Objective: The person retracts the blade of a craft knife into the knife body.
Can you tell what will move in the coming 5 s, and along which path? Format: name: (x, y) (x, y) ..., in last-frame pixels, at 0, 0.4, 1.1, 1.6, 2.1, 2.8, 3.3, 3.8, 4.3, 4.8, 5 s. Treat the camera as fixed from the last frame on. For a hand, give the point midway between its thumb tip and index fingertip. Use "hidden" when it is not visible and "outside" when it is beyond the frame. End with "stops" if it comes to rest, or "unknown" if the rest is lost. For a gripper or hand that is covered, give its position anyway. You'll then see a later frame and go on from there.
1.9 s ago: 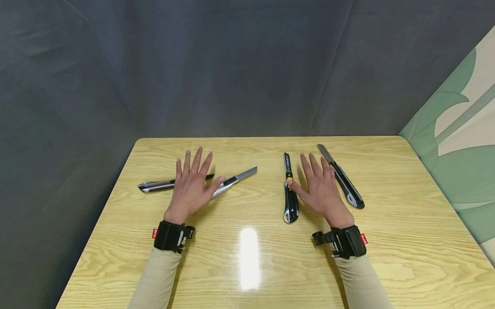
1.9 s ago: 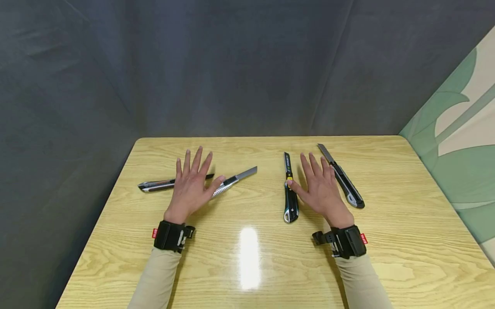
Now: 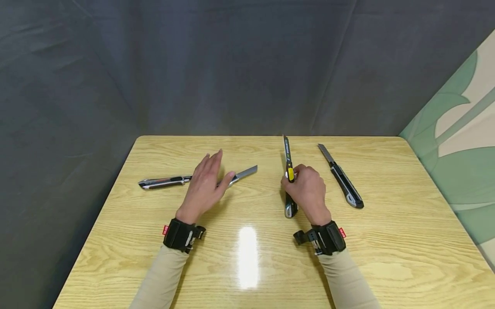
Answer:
black craft knife with yellow slider: (291, 188) (282, 180) (264, 169) (259, 171) stops
left hand: (232, 164) (254, 167) (266, 164) (267, 160) (266, 163) (266, 165) (266, 164) (265, 165) (265, 164) stops
right hand: (295, 176) (287, 167) (271, 153) (270, 154) (264, 154) (262, 155) (262, 155) stops

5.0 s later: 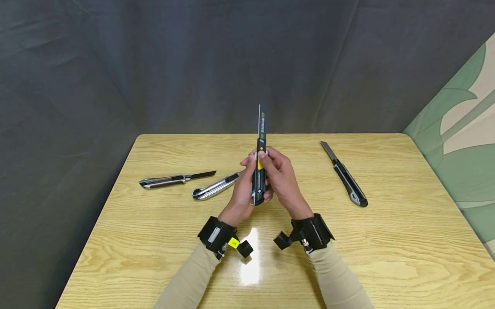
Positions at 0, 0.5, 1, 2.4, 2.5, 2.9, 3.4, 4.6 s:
black craft knife with yellow slider: (260, 172) (258, 171) (258, 171) (253, 168) (253, 167) (253, 168) (250, 167) (248, 165)
left hand: (267, 160) (264, 157) (264, 159) (260, 158) (260, 159) (261, 156) (255, 156) (254, 158)
right hand: (261, 155) (259, 156) (258, 156) (255, 158) (255, 159) (255, 158) (253, 160) (251, 162)

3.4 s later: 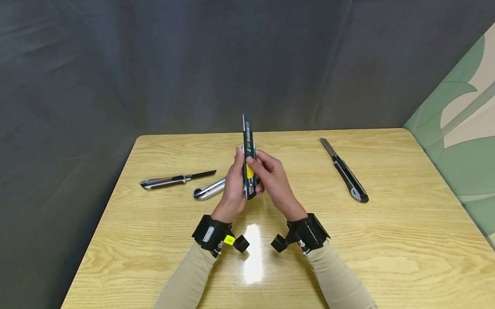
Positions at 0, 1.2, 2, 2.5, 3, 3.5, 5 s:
black craft knife with yellow slider: (250, 166) (248, 164) (247, 164) (247, 164) (246, 164) (246, 164) (265, 175)
left hand: (254, 154) (253, 157) (253, 158) (253, 157) (252, 157) (253, 156) (259, 163)
right hand: (253, 158) (251, 161) (249, 162) (248, 163) (247, 164) (248, 165) (273, 159)

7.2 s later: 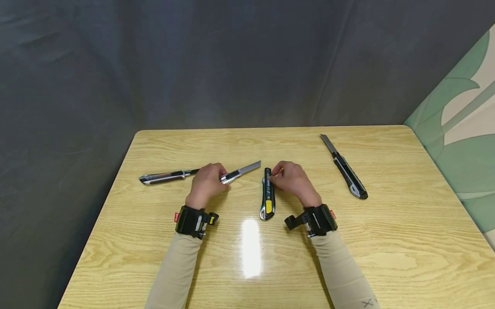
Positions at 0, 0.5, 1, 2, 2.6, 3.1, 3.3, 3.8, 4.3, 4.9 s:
silver craft knife with wide blade: (221, 180) (222, 181) (231, 173) (251, 166) (261, 171) (261, 175) (260, 174) (261, 177) stops
left hand: (233, 182) (235, 180) (244, 173) (260, 165) (262, 157) (268, 167) (266, 168) (268, 164) (269, 165) (268, 160)
right hand: (277, 177) (276, 170) (263, 166) (262, 151) (272, 142) (270, 143) (269, 144) (262, 151) stops

